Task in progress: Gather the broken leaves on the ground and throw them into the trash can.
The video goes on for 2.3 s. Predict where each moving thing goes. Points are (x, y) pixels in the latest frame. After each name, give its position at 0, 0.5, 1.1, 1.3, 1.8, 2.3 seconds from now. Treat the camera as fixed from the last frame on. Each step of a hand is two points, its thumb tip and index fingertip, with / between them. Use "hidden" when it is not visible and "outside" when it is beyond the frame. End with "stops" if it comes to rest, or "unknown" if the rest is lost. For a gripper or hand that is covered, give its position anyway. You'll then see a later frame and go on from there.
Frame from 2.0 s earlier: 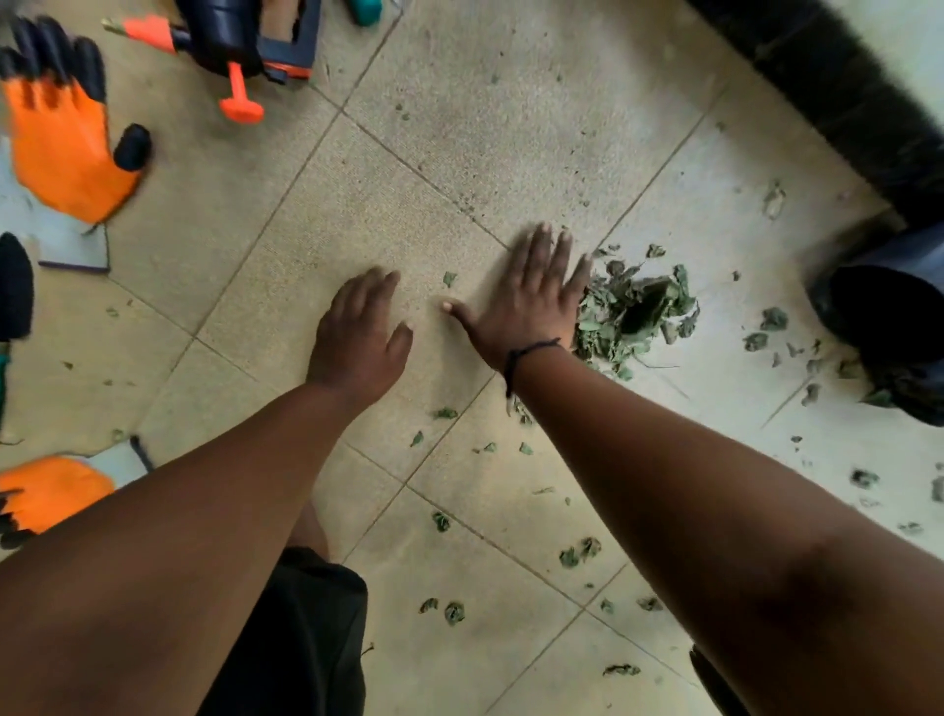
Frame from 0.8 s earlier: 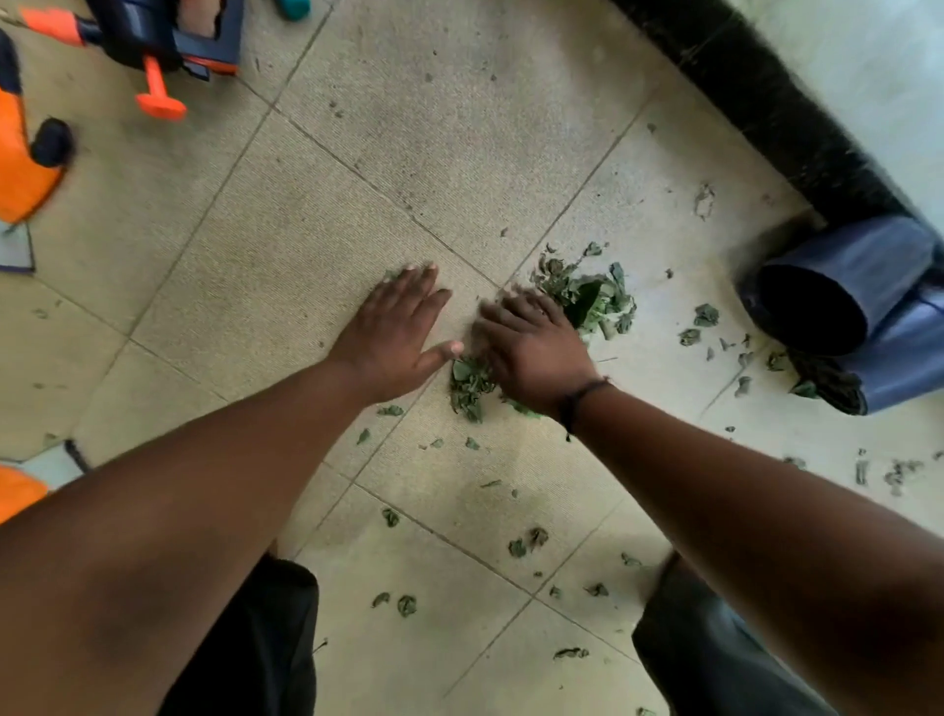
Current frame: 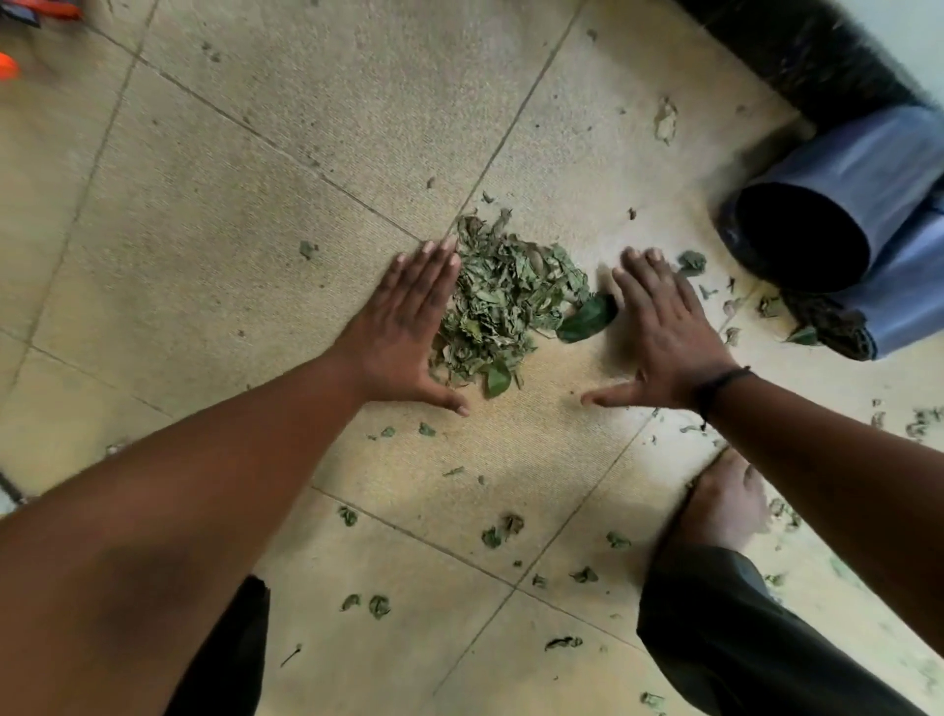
pile of broken green leaves: (501, 303) (479, 304) (481, 296) (481, 288) (446, 328) (419, 319)
left hand: (472, 403)/(440, 250) (499, 341)/(446, 190) (416, 379)/(411, 256) (453, 378)/(426, 244) (463, 367)/(419, 228) (403, 386)/(346, 252)
right hand: (583, 398)/(616, 264) (479, 359)/(463, 224) (482, 468)/(462, 364) (465, 414)/(472, 305) (446, 385)/(426, 249) (423, 374)/(396, 284)

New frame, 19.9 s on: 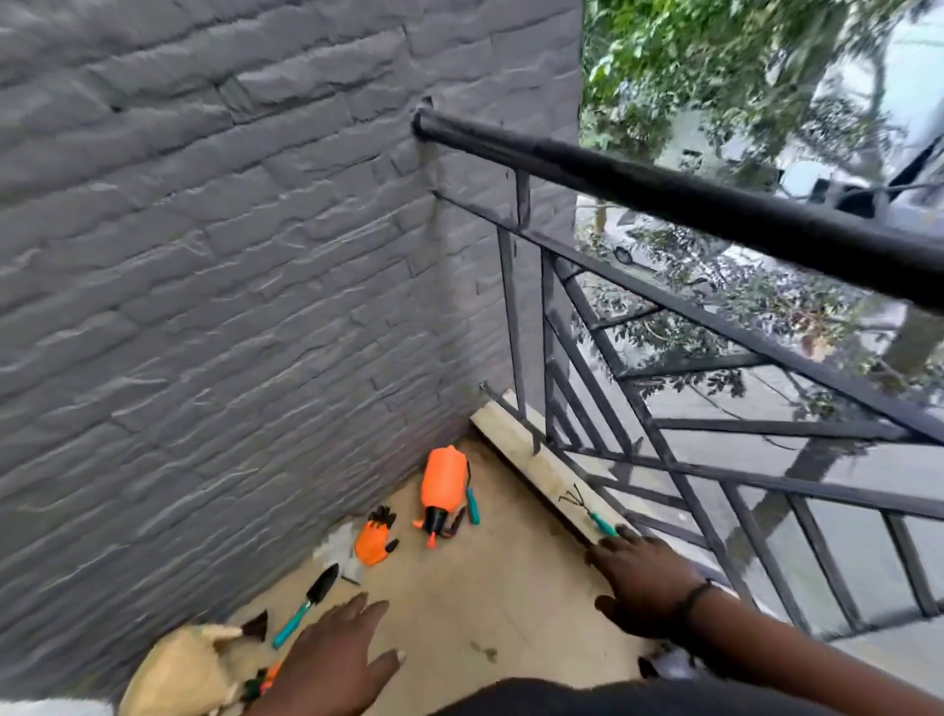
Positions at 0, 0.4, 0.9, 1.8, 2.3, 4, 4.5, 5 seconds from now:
left hand: (409, 638)/(391, 582) (427, 529)/(431, 486) (508, 445)/(530, 426) (395, 598)/(438, 581) (445, 591)/(478, 584) (516, 697)/(498, 684) (486, 637)/(483, 640) (505, 594)/(518, 591)
right hand: (591, 592)/(580, 547) (610, 561)/(611, 532) (569, 549)/(591, 546) outside outside outside outside (414, 627)/(438, 612)

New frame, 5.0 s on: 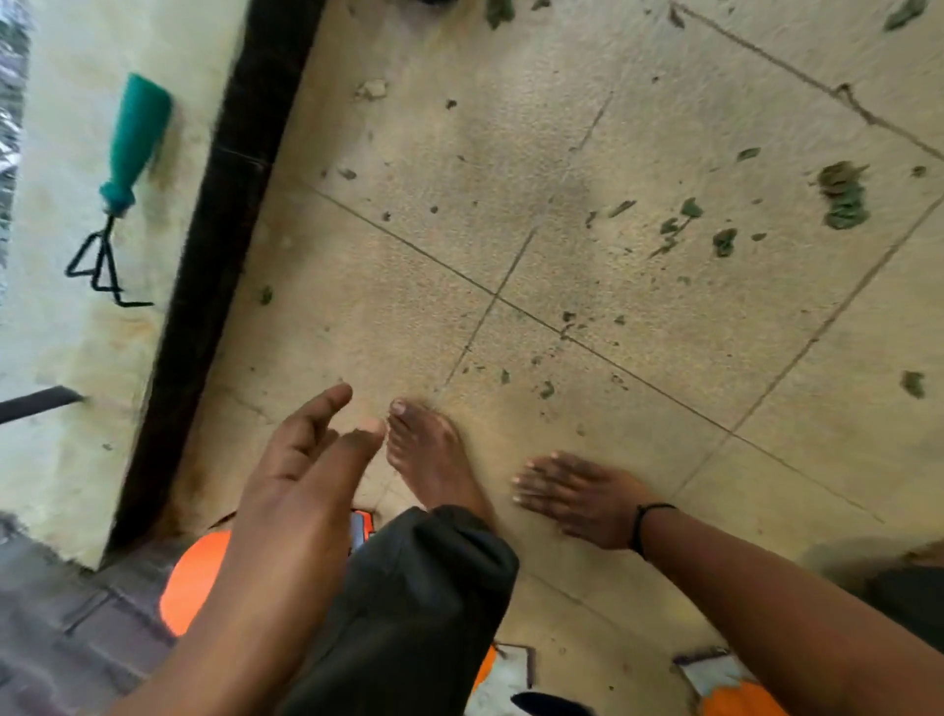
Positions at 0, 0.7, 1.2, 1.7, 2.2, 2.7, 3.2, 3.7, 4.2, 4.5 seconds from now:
loose green leaf scraps: (841, 196) (841, 196) (841, 196) (841, 196) (841, 196) (841, 196) (841, 196) (823, 139) (830, 115) (830, 93)
left hand: (361, 424)/(339, 375) (240, 471)/(215, 382) (220, 327)/(62, 298) (189, 349)/(73, 293) (196, 349)/(85, 292) (198, 343)/(84, 289) (388, 345)/(343, 326) (588, 306)/(476, 181) (586, 310)/(482, 175) (576, 315)/(476, 169)
right hand: (561, 525)/(518, 487) (440, 400)/(414, 358) (306, 364)/(290, 292) (293, 319)/(281, 247) (295, 270)/(276, 195) (413, 121)/(461, 11) (479, 390)/(464, 329) (675, 125)/(752, 30) (547, 227)/(542, 156) (628, 96)/(722, 7)

